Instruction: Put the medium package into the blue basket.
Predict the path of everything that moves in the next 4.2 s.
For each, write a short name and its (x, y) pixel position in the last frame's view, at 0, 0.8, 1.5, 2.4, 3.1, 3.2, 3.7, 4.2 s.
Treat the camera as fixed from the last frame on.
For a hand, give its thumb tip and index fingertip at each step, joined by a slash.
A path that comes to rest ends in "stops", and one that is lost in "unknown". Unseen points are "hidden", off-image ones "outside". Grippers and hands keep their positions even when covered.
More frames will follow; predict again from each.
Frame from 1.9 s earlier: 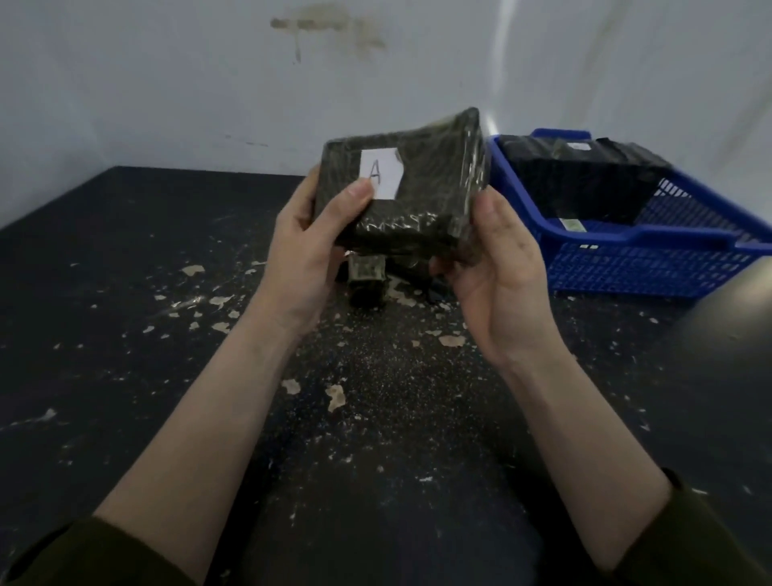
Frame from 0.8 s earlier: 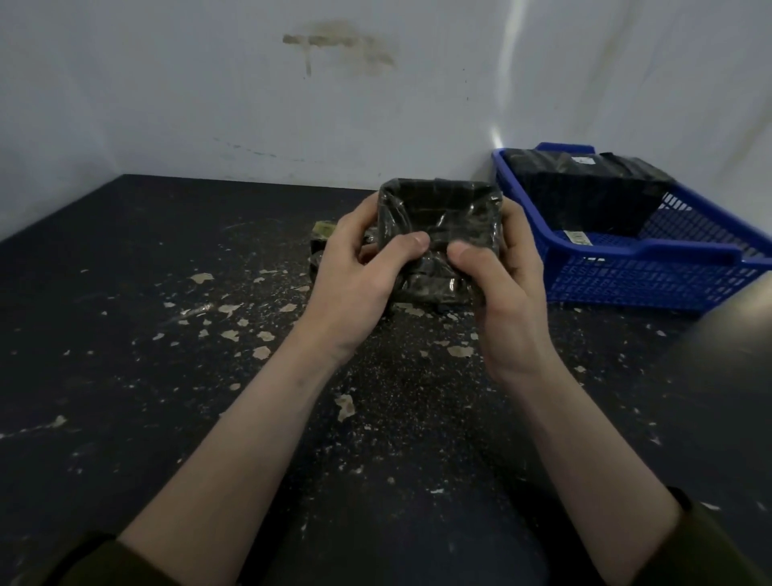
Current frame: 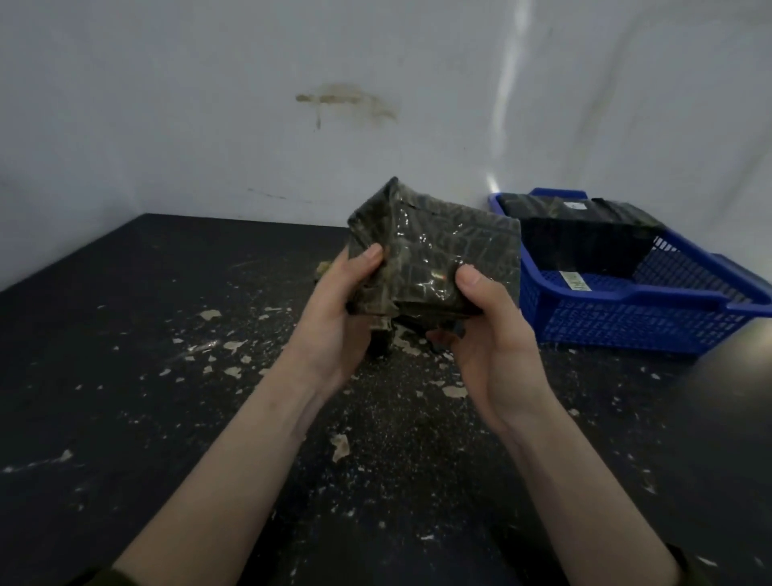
boxy dark wrapped package labeled A: (432, 251) (437, 278) (427, 269) (426, 276) (427, 280) (435, 280) (430, 250) (435, 276)
left hand: (392, 249)/(408, 245) (429, 294)/(406, 240) (379, 255)/(360, 240) (415, 295)/(402, 252) (420, 302)/(409, 240) (432, 294)/(411, 225) (389, 261)/(373, 236) (420, 280)/(398, 270)
right hand: (455, 282)/(431, 258) (445, 272)/(467, 247) (449, 269)/(476, 226) (452, 289)/(458, 243) (450, 292)/(466, 244) (460, 285)/(471, 246) (451, 281)/(481, 225) (448, 285)/(474, 231)

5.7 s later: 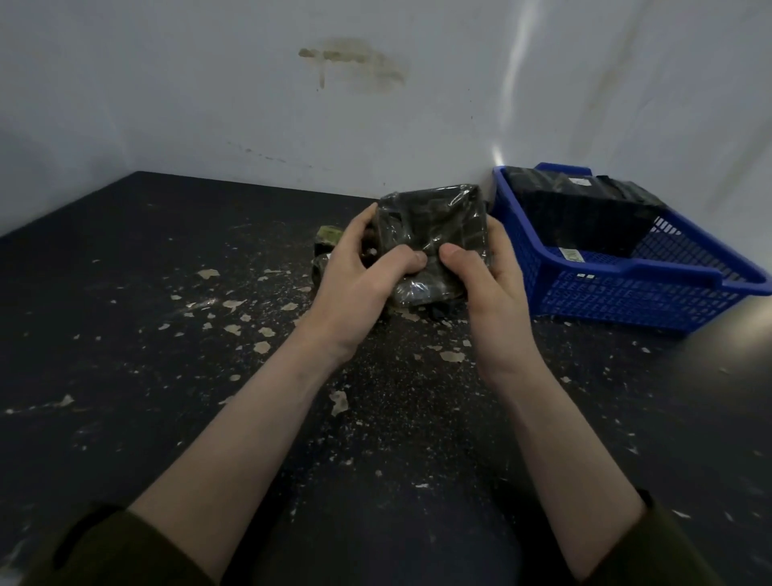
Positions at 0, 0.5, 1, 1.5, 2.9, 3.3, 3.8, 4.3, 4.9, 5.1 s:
boxy dark wrapped package labeled A: (433, 243) (437, 207) (435, 229) (456, 232) (672, 201) (605, 196) (556, 231) stops
long flat black wrapped package labeled A: (435, 294) (435, 294) (435, 294) (435, 294) (435, 294) (435, 294) (435, 294) (435, 294) (407, 264) (411, 267)
left hand: (425, 257)/(409, 221) (407, 222)/(403, 212) (416, 244)/(401, 224) (432, 273)/(395, 186) (681, 140)/(657, 132) (566, 200)/(556, 166) (543, 217)/(532, 210) (532, 187)/(521, 162) (379, 237)/(372, 219) (376, 269)/(368, 248)
right hand: (439, 247)/(444, 214) (482, 229)/(504, 191) (455, 243)/(492, 196) (487, 237)/(473, 201) (701, 201)/(684, 169) (624, 190)/(621, 197) (572, 235)/(570, 245) (578, 212)/(614, 182) (414, 302)/(433, 252) (421, 295)/(436, 255)

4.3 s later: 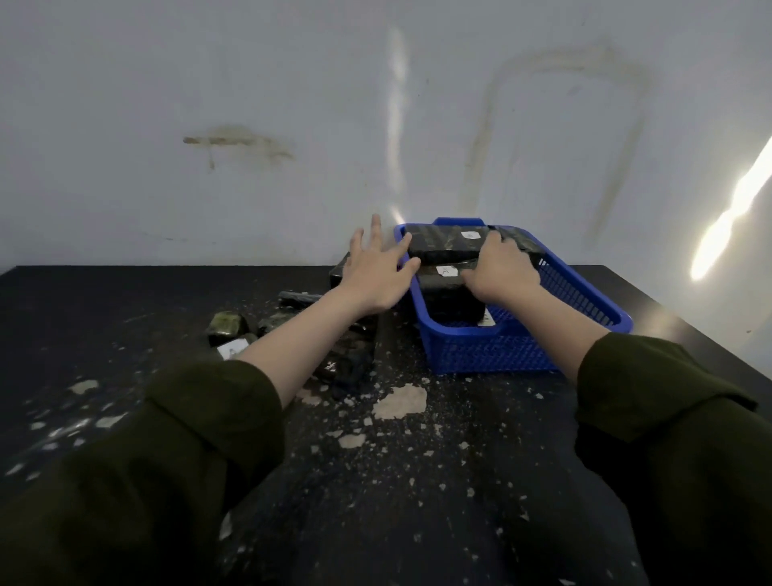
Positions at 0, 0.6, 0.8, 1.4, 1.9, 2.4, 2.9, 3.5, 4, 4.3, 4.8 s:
long flat black wrapped package labeled A: (346, 360) (310, 340) (312, 344) (296, 338) (298, 347) (307, 343) (311, 345) (305, 340) (306, 331) (309, 342) (308, 342)
left hand: (415, 255)/(405, 230) (261, 329)/(258, 307) (263, 361)/(259, 336) (261, 346)/(269, 329) (282, 362)/(273, 347) (277, 349)/(251, 333) (280, 362)/(265, 338) (276, 357)/(256, 327) (251, 346)/(224, 328) (268, 336)/(233, 329) (280, 351)/(251, 325)
right hand: (463, 270)/(491, 239) (314, 384)/(333, 325) (322, 373)/(336, 328) (350, 325)/(329, 329) (310, 344)/(295, 347) (335, 344)/(346, 335) (304, 365)/(337, 331) (331, 359)/(334, 331) (337, 328)/(339, 315) (311, 350)/(336, 328) (309, 356)/(340, 322)

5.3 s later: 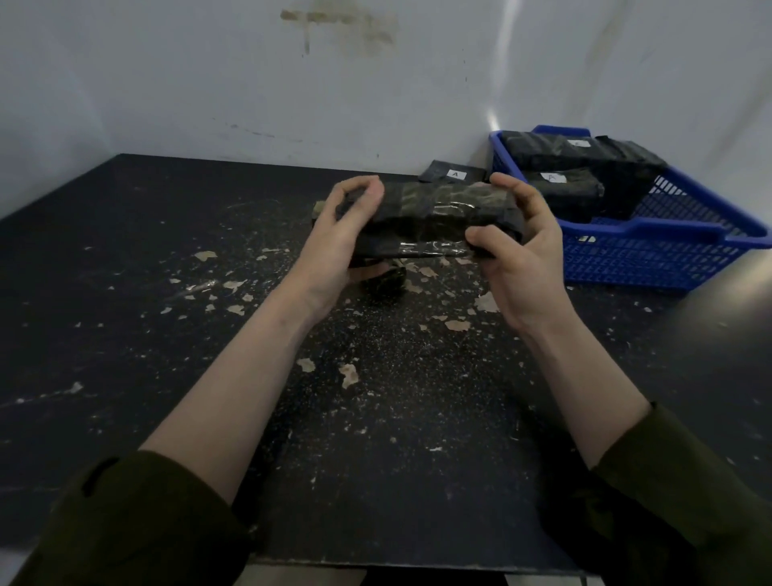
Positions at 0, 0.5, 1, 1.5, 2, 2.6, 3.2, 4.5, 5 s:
long flat black wrapped package labeled A: (432, 220) (423, 234) (418, 232) (415, 213) (421, 214) (421, 224) (429, 201) (447, 204) (426, 217)
left hand: (382, 188)/(387, 185) (407, 225)/(386, 183) (398, 230)/(359, 186) (386, 208)/(352, 185) (377, 196)/(367, 200) (402, 208)/(370, 202) (435, 210)/(399, 173) (397, 212)/(401, 178) (401, 211)/(373, 201)
right hand: (463, 234)/(486, 182) (436, 235)/(467, 201) (440, 238)/(471, 209) (453, 230)/(477, 189) (448, 232)/(457, 195) (468, 222)/(463, 204) (455, 217)/(459, 169) (477, 200)/(479, 185) (450, 217)/(484, 193)

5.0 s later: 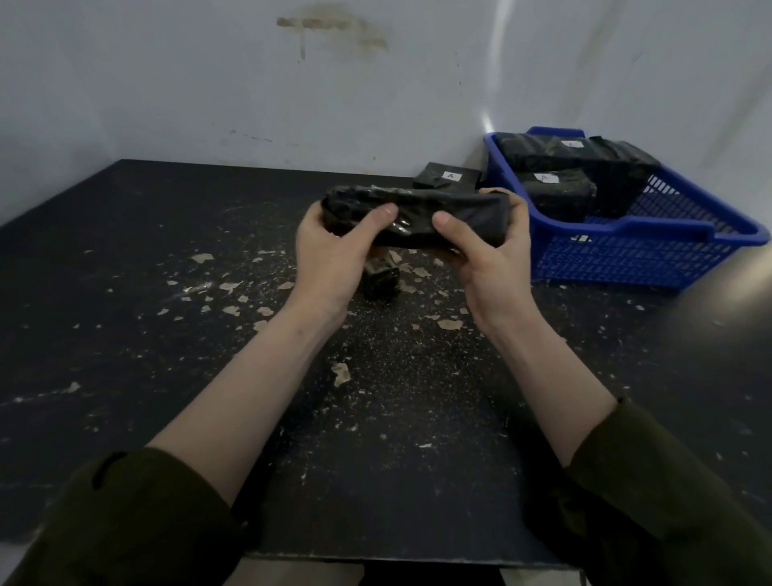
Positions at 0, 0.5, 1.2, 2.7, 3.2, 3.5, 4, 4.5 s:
long flat black wrapped package labeled A: (416, 217) (394, 207) (406, 201) (502, 185) (666, 126) (634, 187) (593, 214) (578, 227)
left hand: (391, 212)/(364, 203) (388, 200)/(323, 194) (424, 222)/(399, 190) (393, 170)/(444, 169) (609, 134)/(579, 110) (593, 189)/(566, 170) (563, 207)/(532, 190) (545, 209)/(535, 208)
right hand: (438, 217)/(473, 193) (435, 217)/(459, 193) (424, 225)/(434, 193) (550, 161)/(596, 139) (694, 145)/(750, 83) (664, 215)/(671, 156) (628, 230)/(632, 198) (616, 227)/(618, 220)

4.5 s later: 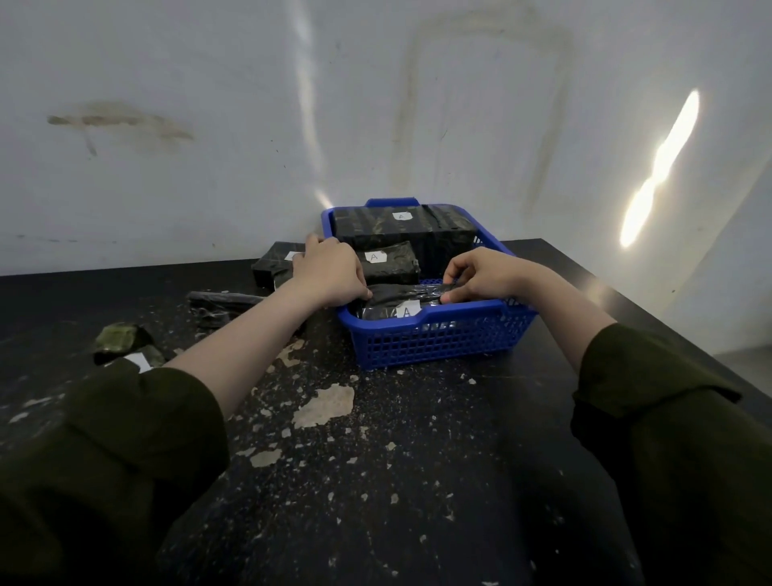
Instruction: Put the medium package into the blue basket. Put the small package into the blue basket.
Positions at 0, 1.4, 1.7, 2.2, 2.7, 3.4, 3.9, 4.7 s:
long flat black wrapped package labeled A: (408, 303) (470, 281) (473, 283) (453, 284) stops
small dark wrapped package labeled A: (178, 404) (178, 404) (178, 404) (178, 404) (178, 404) (182, 383) (168, 367) (166, 379)
left hand: (374, 290)/(364, 290) (449, 299)/(460, 307) (454, 295)/(465, 299) (394, 262)/(416, 231) (82, 363)/(118, 329) (158, 396)/(151, 356) (176, 406)/(140, 360) (159, 384)/(143, 367)
right hand: (441, 299)/(443, 292) (506, 263)/(501, 261) (496, 275)/(494, 281) (468, 251)/(448, 251) (229, 343)/(229, 332) (179, 367)/(170, 368) (183, 370)/(188, 360) (172, 386)/(170, 352)

